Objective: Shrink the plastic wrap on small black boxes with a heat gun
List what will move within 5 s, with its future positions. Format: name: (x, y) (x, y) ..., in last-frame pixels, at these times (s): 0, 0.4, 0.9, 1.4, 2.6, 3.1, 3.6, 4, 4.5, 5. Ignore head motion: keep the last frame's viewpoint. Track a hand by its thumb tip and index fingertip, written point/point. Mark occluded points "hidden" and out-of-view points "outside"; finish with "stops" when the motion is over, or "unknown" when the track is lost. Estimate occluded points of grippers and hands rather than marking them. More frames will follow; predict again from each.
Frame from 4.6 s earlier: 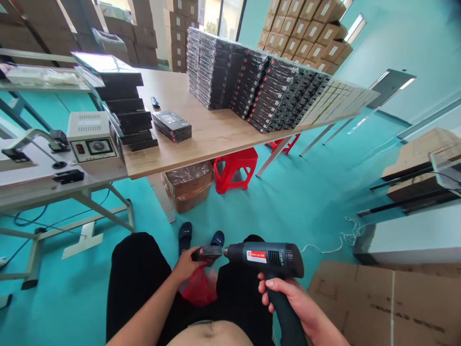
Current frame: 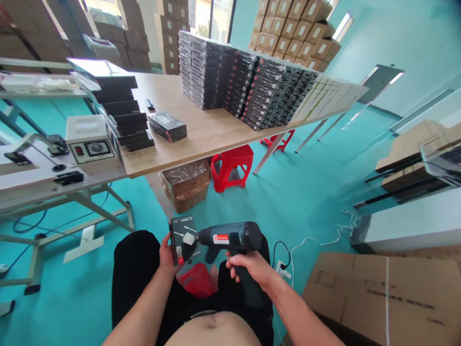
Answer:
dark blue heat gun: (236, 239) (249, 247) (232, 255) (253, 239) (231, 247) (241, 236) (239, 257) (239, 258) (225, 269) (242, 245)
small black box in plastic wrap: (184, 239) (186, 240) (189, 241) (194, 247) (193, 245) (193, 246) (190, 244) (189, 242) (193, 248) (194, 247)
left hand: (174, 235)/(184, 233) (172, 235)/(184, 231) (181, 234)/(193, 233) (187, 235)/(199, 238) (187, 237)/(199, 236) (186, 236)/(197, 237) (184, 235)/(194, 237) (181, 234)/(192, 234) (188, 237)/(199, 238) (188, 236)/(199, 237)
right hand: (232, 265)/(226, 261) (245, 263)/(239, 262) (235, 277)/(226, 272) (252, 250)/(244, 248) (231, 273)/(225, 269) (240, 255)/(236, 253) (244, 276)/(237, 273) (241, 284)/(233, 279) (231, 297)/(229, 296) (243, 264)/(237, 262)

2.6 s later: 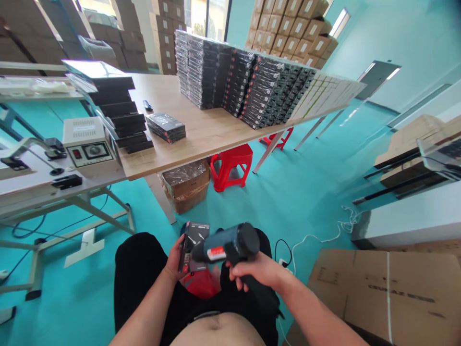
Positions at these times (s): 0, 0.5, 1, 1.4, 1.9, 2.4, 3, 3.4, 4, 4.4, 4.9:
dark blue heat gun: (232, 247) (242, 235) (240, 257) (240, 258) (227, 269) (243, 244) (238, 248) (246, 246) (226, 246) (247, 241) (249, 246)
small black box in plastic wrap: (194, 246) (194, 246) (191, 245) (189, 243) (193, 248) (195, 247) (181, 241) (188, 240) (179, 240) (189, 238) (188, 243)
left hand: (188, 238)/(200, 237) (187, 237)/(198, 238) (184, 236)/(195, 238) (181, 235)/(192, 235) (188, 238)/(200, 238) (189, 237)/(200, 237) (179, 234)/(188, 236) (179, 234)/(186, 235) (178, 234)/(186, 235) (175, 233)/(186, 232) (180, 238)/(187, 233)
right hand: (233, 273)/(227, 269) (242, 254)/(237, 252) (245, 276)/(239, 273) (243, 283)/(235, 279) (234, 297)/(231, 296) (244, 264)/(239, 262) (238, 267)/(231, 263) (239, 267)/(234, 265) (225, 269)/(220, 265) (240, 259)/(234, 257) (247, 261)/(240, 259)

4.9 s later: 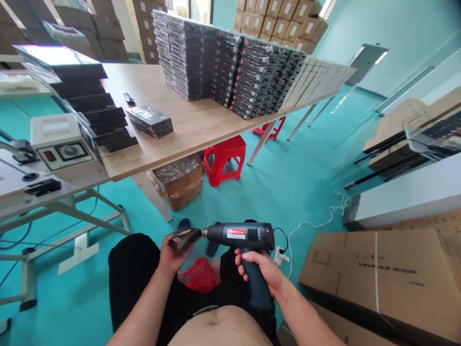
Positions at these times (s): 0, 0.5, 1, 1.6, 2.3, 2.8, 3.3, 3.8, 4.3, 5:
dark blue heat gun: (246, 239) (253, 251) (250, 251) (251, 238) (245, 231) (238, 256) (240, 263) (259, 237) (249, 234) (226, 240)
small black box in plastic wrap: (185, 239) (183, 238) (185, 239) (194, 250) (194, 251) (191, 246) (188, 245) stops
left hand: (177, 235)/(184, 230) (180, 244)/(179, 238) (179, 243)/(180, 238) (188, 245)/(188, 244) (188, 245)/(188, 244) (186, 242)/(187, 240) (179, 235)/(187, 233) (181, 234)/(196, 233) (184, 235)/(198, 235) (184, 235)/(193, 237)
right hand: (245, 254)/(238, 252) (252, 269)/(243, 267) (247, 273)/(239, 269) (247, 254)/(240, 251) (243, 246)/(236, 245) (244, 281)/(237, 276) (248, 292)/(239, 286) (256, 247)/(249, 245) (248, 245)/(240, 244) (229, 261)/(222, 259)

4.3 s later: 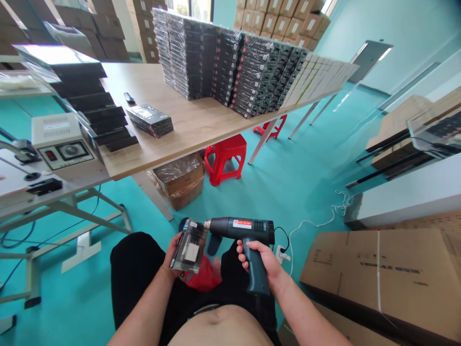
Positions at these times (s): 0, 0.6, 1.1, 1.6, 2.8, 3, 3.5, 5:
dark blue heat gun: (249, 234) (225, 240) (232, 227) (232, 220) (237, 219) (234, 243) (228, 239) (243, 236)
small black box in plastic wrap: (189, 246) (187, 244) (189, 244) hidden (190, 244) (188, 243) (188, 242) (183, 235)
right hand: (248, 244)/(240, 243) (229, 260)/(222, 258) (231, 247)/(227, 245) (228, 237)/(222, 235) (235, 238)/(230, 237) (240, 263)/(234, 260) (230, 263)/(223, 260) (238, 250)/(234, 249)

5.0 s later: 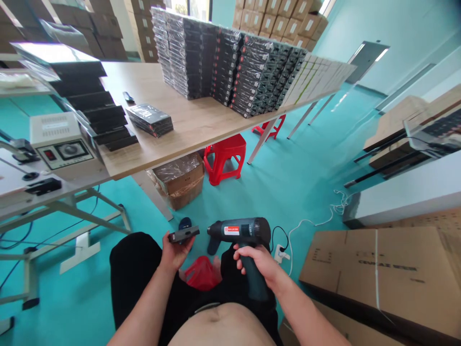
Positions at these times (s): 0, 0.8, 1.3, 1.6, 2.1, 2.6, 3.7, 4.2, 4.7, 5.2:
dark blue heat gun: (244, 235) (251, 234) (250, 245) (250, 247) (252, 250) (253, 253) (259, 239) (253, 240) (252, 233) (248, 259)
small black box in plastic wrap: (184, 235) (185, 235) (182, 238) (183, 240) (187, 240) (186, 241) (202, 241) (200, 240) (192, 242) (184, 243)
left hand: (172, 231)/(180, 231) (181, 241)/(183, 231) (178, 242)/(179, 233) (176, 240)/(177, 233) (180, 240)/(184, 234) (180, 241)/(183, 235) (194, 248)/(195, 239) (193, 246)/(196, 235) unknown
right hand: (239, 249)/(235, 248) (250, 250)/(242, 248) (250, 265)/(242, 262) (249, 269)/(241, 266) (252, 273)/(244, 270) (255, 274)/(246, 271) (259, 256)/(251, 253) (253, 260)/(246, 258) (250, 252)/(242, 249) (255, 283)/(245, 279)

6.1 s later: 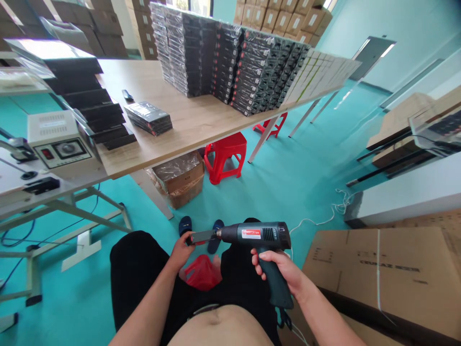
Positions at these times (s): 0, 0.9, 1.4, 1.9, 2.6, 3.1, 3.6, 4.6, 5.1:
dark blue heat gun: (261, 238) (256, 238) (247, 240) (242, 245) (226, 247) (263, 238) (254, 237) (243, 239) (237, 235)
small black box in plastic wrap: (202, 237) (203, 239) (200, 238) (198, 243) (193, 244) (200, 236) (200, 238) (196, 237) (192, 247)
left hand: (194, 246)/(198, 235) (193, 247)/(198, 234) (191, 246)/(198, 235) (193, 247)/(200, 238) (193, 248)/(200, 239) (191, 245)/(196, 233) (190, 246)/(196, 234) (191, 245)/(195, 234) (183, 242)/(185, 238)
right hand: (261, 254)/(254, 252) (252, 255)/(246, 253) (244, 261)/(239, 258) (238, 264)/(232, 261) (230, 269)/(225, 267) (263, 251)/(255, 250) (253, 251)/(247, 251) (243, 255)/(238, 252) (236, 257)/(229, 253)

